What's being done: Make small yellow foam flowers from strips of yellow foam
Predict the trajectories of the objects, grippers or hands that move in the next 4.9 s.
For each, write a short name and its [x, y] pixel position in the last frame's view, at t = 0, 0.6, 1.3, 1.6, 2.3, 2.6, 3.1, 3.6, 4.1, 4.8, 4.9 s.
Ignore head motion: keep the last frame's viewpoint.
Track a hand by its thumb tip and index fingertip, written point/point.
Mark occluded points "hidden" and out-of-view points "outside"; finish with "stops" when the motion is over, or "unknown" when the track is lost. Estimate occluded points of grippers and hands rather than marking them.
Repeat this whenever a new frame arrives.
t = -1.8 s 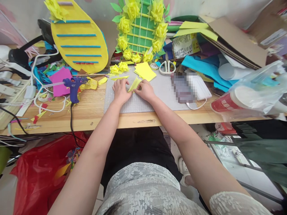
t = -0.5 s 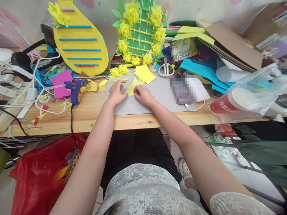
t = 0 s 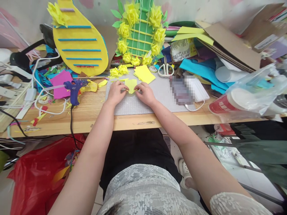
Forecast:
small yellow foam piece: [130, 85] [132, 87] [132, 86] [133, 86] [133, 85] [133, 85] [133, 86] [133, 87] [133, 86] [131, 82] [130, 78]
left hand: [126, 91]/[129, 91] [135, 95]/[135, 95] [135, 92]/[133, 94] [135, 93]/[134, 93] [134, 93]/[132, 94] [134, 93]/[132, 94] [134, 94]/[134, 93] [138, 96]/[134, 93] [131, 94]/[134, 93] [125, 86]/[126, 86] [127, 87]/[129, 87]
right hand: [136, 92]/[133, 91] [139, 92]/[135, 90] [139, 94]/[135, 90] [139, 94]/[135, 90] [137, 94]/[135, 91] [137, 94]/[136, 92] [138, 94]/[136, 94] [140, 94]/[135, 93] [139, 95]/[136, 93] [143, 87]/[140, 80] [142, 87]/[139, 79]

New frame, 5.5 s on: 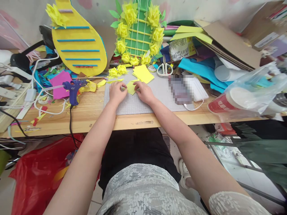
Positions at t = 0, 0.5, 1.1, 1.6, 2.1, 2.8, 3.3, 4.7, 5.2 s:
left hand: [126, 90]/[127, 89] [127, 91]/[127, 91] [127, 92]/[128, 91] [127, 92]/[128, 91] [130, 90]/[128, 91] [132, 91]/[131, 91] [122, 91]/[128, 86] [130, 91]/[132, 90] [131, 87]/[130, 89]

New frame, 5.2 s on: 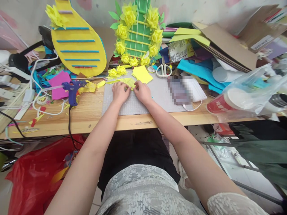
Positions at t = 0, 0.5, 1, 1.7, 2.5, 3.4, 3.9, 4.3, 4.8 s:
left hand: [130, 88]/[129, 90] [129, 88]/[128, 88] [129, 88]/[128, 88] [128, 89]/[130, 89] [125, 88]/[128, 84] [126, 91]/[128, 85] [127, 89]/[125, 83] [126, 90]/[126, 84] [127, 90]/[129, 91]

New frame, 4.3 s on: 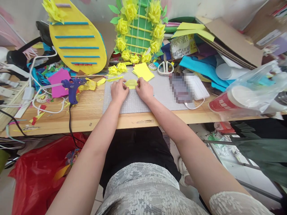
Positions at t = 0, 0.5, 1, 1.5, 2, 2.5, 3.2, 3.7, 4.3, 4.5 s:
left hand: [126, 88]/[126, 82] [128, 88]/[130, 89] [129, 88]/[130, 88] [122, 88]/[127, 84] [134, 81]/[134, 77] [129, 83]/[133, 82] [127, 89]/[129, 81] [129, 89]/[131, 85] [128, 87]/[128, 82] [128, 87]/[127, 80]
right hand: [138, 86]/[136, 83] [138, 86]/[136, 84] [138, 87]/[136, 84] [141, 87]/[137, 83] [146, 86]/[144, 79] [147, 86]/[145, 79] [140, 86]/[135, 83] [140, 88]/[135, 85] [138, 87]/[137, 83] [138, 87]/[137, 83]

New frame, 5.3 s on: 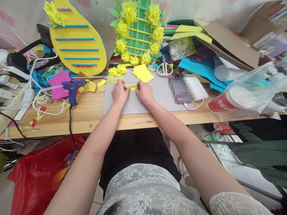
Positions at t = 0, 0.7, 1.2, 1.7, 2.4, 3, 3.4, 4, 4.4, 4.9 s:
left hand: [128, 89]/[125, 82] [131, 89]/[132, 89] [125, 91]/[129, 86] [127, 84]/[126, 84] [130, 88]/[130, 86] [128, 89]/[129, 88] [123, 91]/[126, 90] [127, 92]/[130, 89] [132, 90]/[130, 89] [136, 88]/[132, 87]
right hand: [138, 88]/[136, 87] [135, 88]/[134, 88] [141, 89]/[136, 86] [140, 89]/[136, 88] [136, 88]/[135, 83] [138, 90]/[134, 89] [138, 91]/[135, 90] [135, 90]/[134, 90] [134, 91]/[135, 90] [135, 81]/[140, 77]

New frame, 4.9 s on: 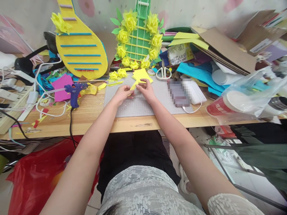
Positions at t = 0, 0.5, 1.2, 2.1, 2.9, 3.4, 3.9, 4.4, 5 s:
small yellow foam piece: [134, 87] [134, 88] [134, 91] [135, 93] [134, 95] [137, 92] [139, 89] stops
left hand: [135, 91]/[131, 90] [138, 92]/[136, 93] [140, 92]/[137, 93] [138, 95]/[137, 96] [137, 89]/[138, 92] [138, 90]/[137, 94] [138, 90]/[134, 96] [136, 89]/[133, 96] [137, 93]/[135, 92]
right hand: [134, 85]/[140, 81] [135, 85]/[141, 83] [137, 84]/[142, 82] [136, 81]/[140, 82] [134, 87]/[138, 83] [137, 84]/[145, 82] [141, 82]/[149, 80] [142, 82]/[150, 80] [140, 82]/[147, 81]

